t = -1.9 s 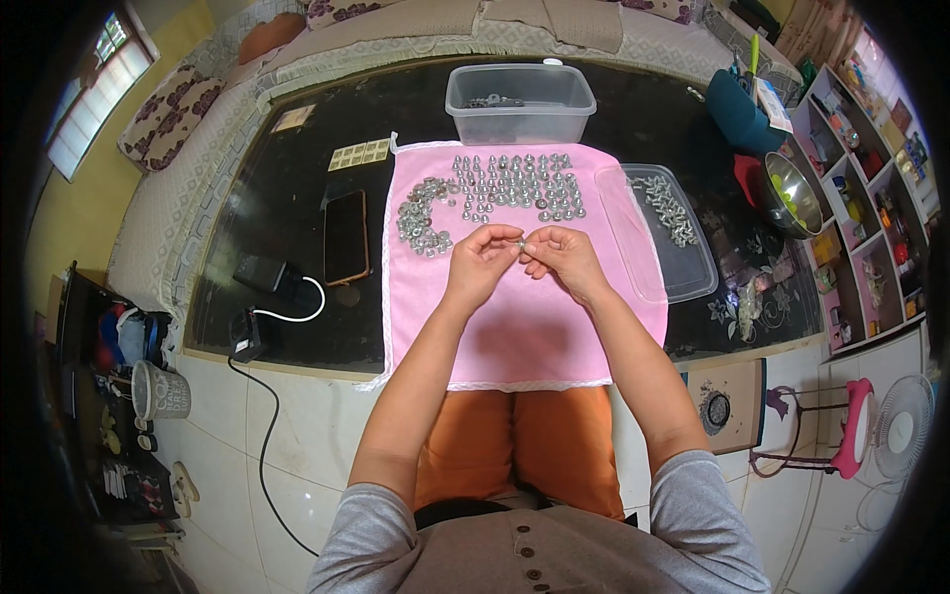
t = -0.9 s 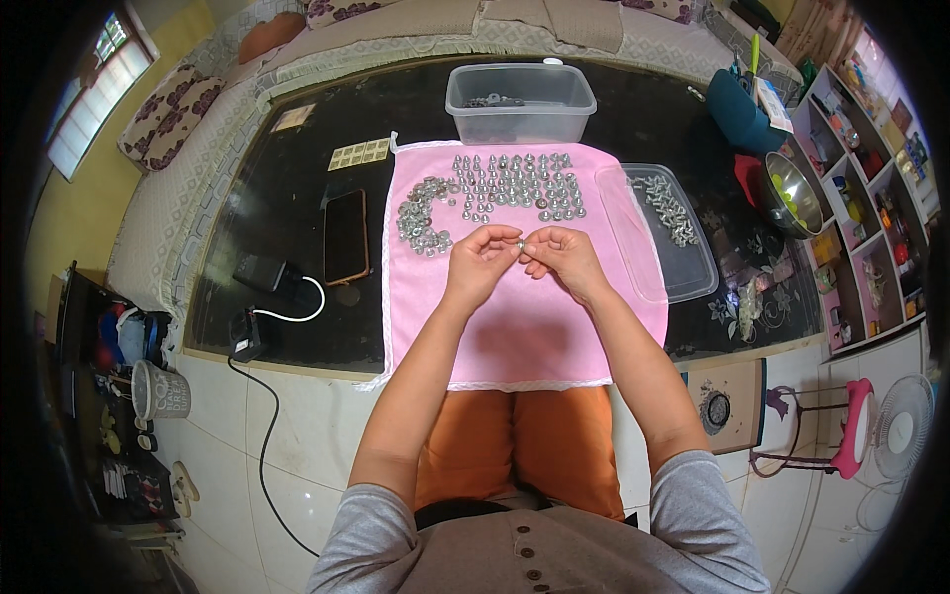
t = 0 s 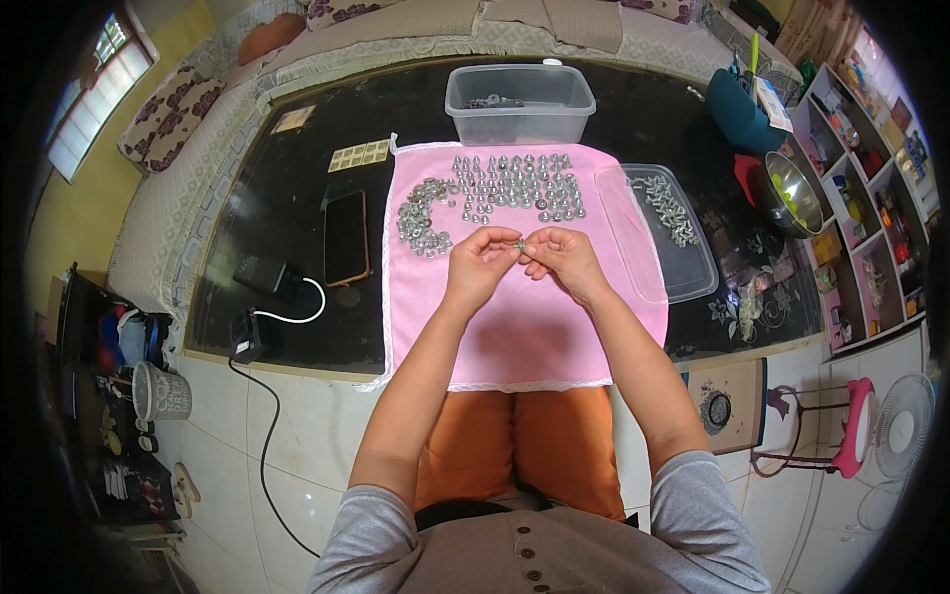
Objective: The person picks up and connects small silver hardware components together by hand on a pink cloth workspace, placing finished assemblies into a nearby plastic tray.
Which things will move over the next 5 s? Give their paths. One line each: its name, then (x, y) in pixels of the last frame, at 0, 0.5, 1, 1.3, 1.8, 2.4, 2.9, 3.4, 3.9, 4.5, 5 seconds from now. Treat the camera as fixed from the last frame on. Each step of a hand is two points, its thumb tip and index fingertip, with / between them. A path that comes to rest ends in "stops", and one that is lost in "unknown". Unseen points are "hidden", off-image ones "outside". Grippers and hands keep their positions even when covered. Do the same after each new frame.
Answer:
silver screw and washer assembly: (520, 247) (520, 244) (503, 232) (530, 204) (532, 214) stops
small silver screw: hidden hidden hidden hidden hidden hidden hidden hidden (542, 228) (525, 249) (526, 248)
right hand: (529, 244)/(526, 248) (528, 247)/(525, 249) (520, 252)/(520, 257) (518, 255)/(519, 258) (516, 255)/(517, 260) (535, 248)/(533, 249) (639, 184)/(638, 174) (639, 184)/(638, 184) (547, 226)/(542, 220) (533, 250)/(529, 246) (533, 249)/(529, 246)

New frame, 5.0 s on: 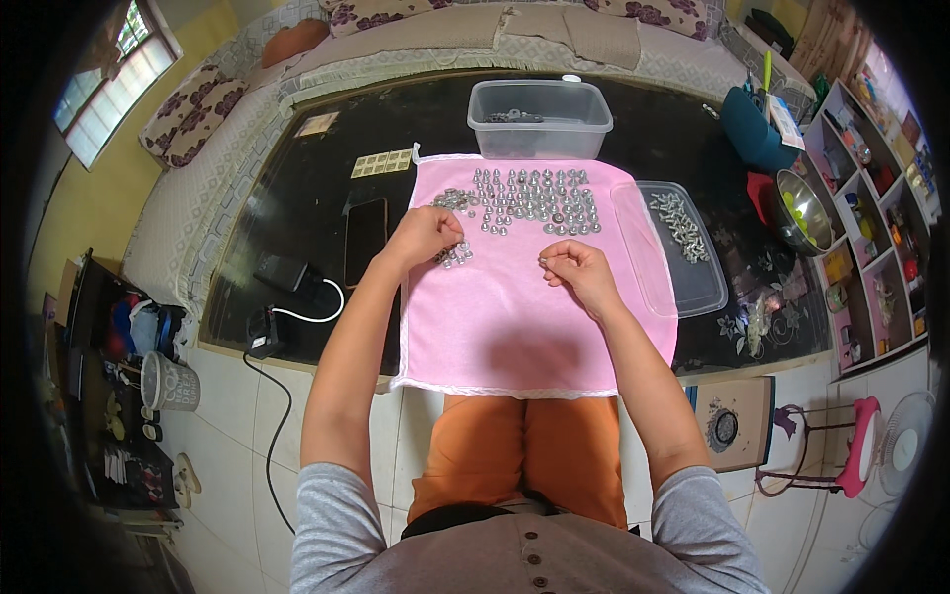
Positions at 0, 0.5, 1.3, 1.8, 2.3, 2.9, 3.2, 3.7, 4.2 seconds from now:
silver washer: (460, 238) (520, 248) (544, 255) (546, 253) (543, 256) stops
small sealing ring: hidden hidden hidden hidden (511, 244) (534, 258) stops
left hand: (456, 240)/(454, 238) (518, 249)/(516, 244) (538, 259)/(540, 251) (483, 258)/(482, 243) (511, 254)/(509, 247) (532, 264)/(534, 253) stops

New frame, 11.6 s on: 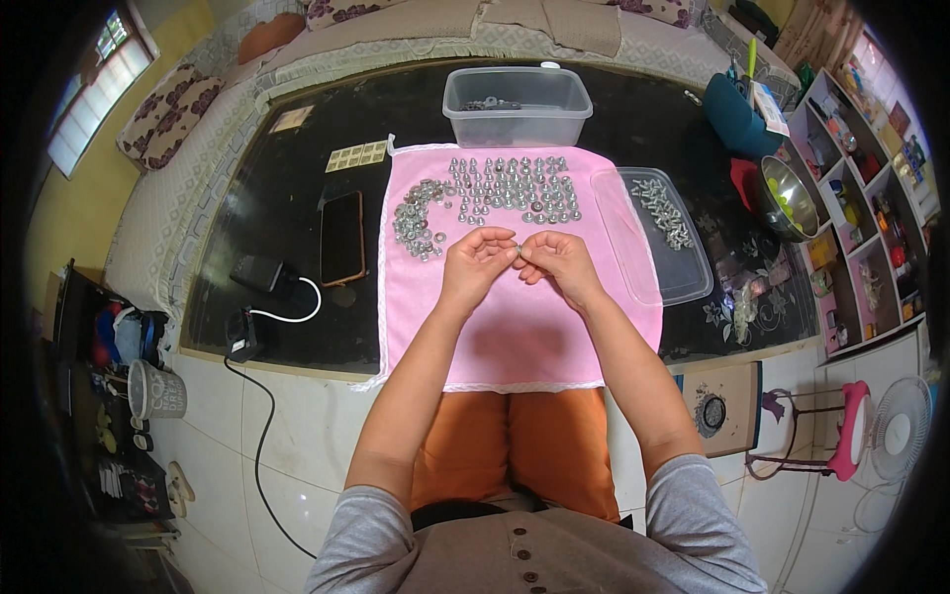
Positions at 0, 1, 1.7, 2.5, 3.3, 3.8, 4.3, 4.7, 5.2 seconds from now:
small silver screw: (518, 249) (516, 207) (514, 215) stops
silver washer: (518, 249) (516, 210) stops
silver washer: hidden hidden hidden hidden hidden (487, 232) (517, 245) (522, 243) (530, 240)
left hand: (513, 252)/(511, 236) (511, 211)/(514, 203) (492, 256)/(489, 245) (492, 254)/(491, 247) (437, 230)/(435, 223) (485, 239)/(481, 234) (516, 252)/(515, 242) (515, 251)/(517, 241) (440, 256)/(441, 241)
right hand: (525, 248)/(523, 253) (520, 250)/(516, 254) (525, 251)/(524, 252) (640, 190)/(640, 190) (541, 243)/(540, 240) (529, 249)/(529, 245) unknown

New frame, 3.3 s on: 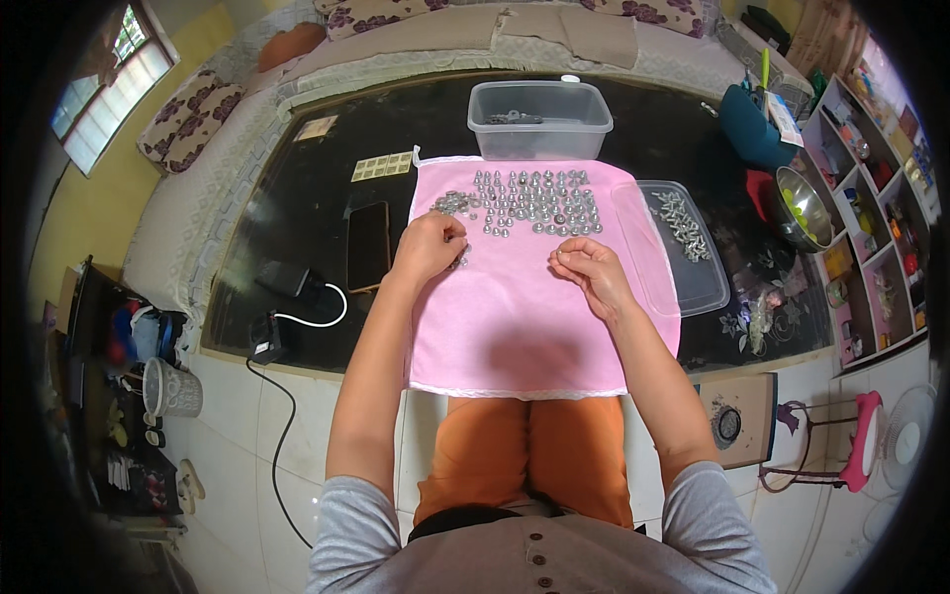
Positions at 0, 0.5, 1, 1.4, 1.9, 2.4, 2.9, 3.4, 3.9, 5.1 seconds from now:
silver washer: hidden (510, 244) (540, 256) (545, 255) (552, 251) (549, 252) (540, 262) stops
small sealing ring: hidden hidden hidden hidden (460, 261) (503, 245) (538, 261) stops
left hand: (461, 241)/(460, 233) (508, 250)/(505, 245) (538, 263)/(537, 253) (538, 262)/(540, 252) (464, 266)/(465, 252) (501, 253)/(500, 246) (534, 267)/(534, 256) stops

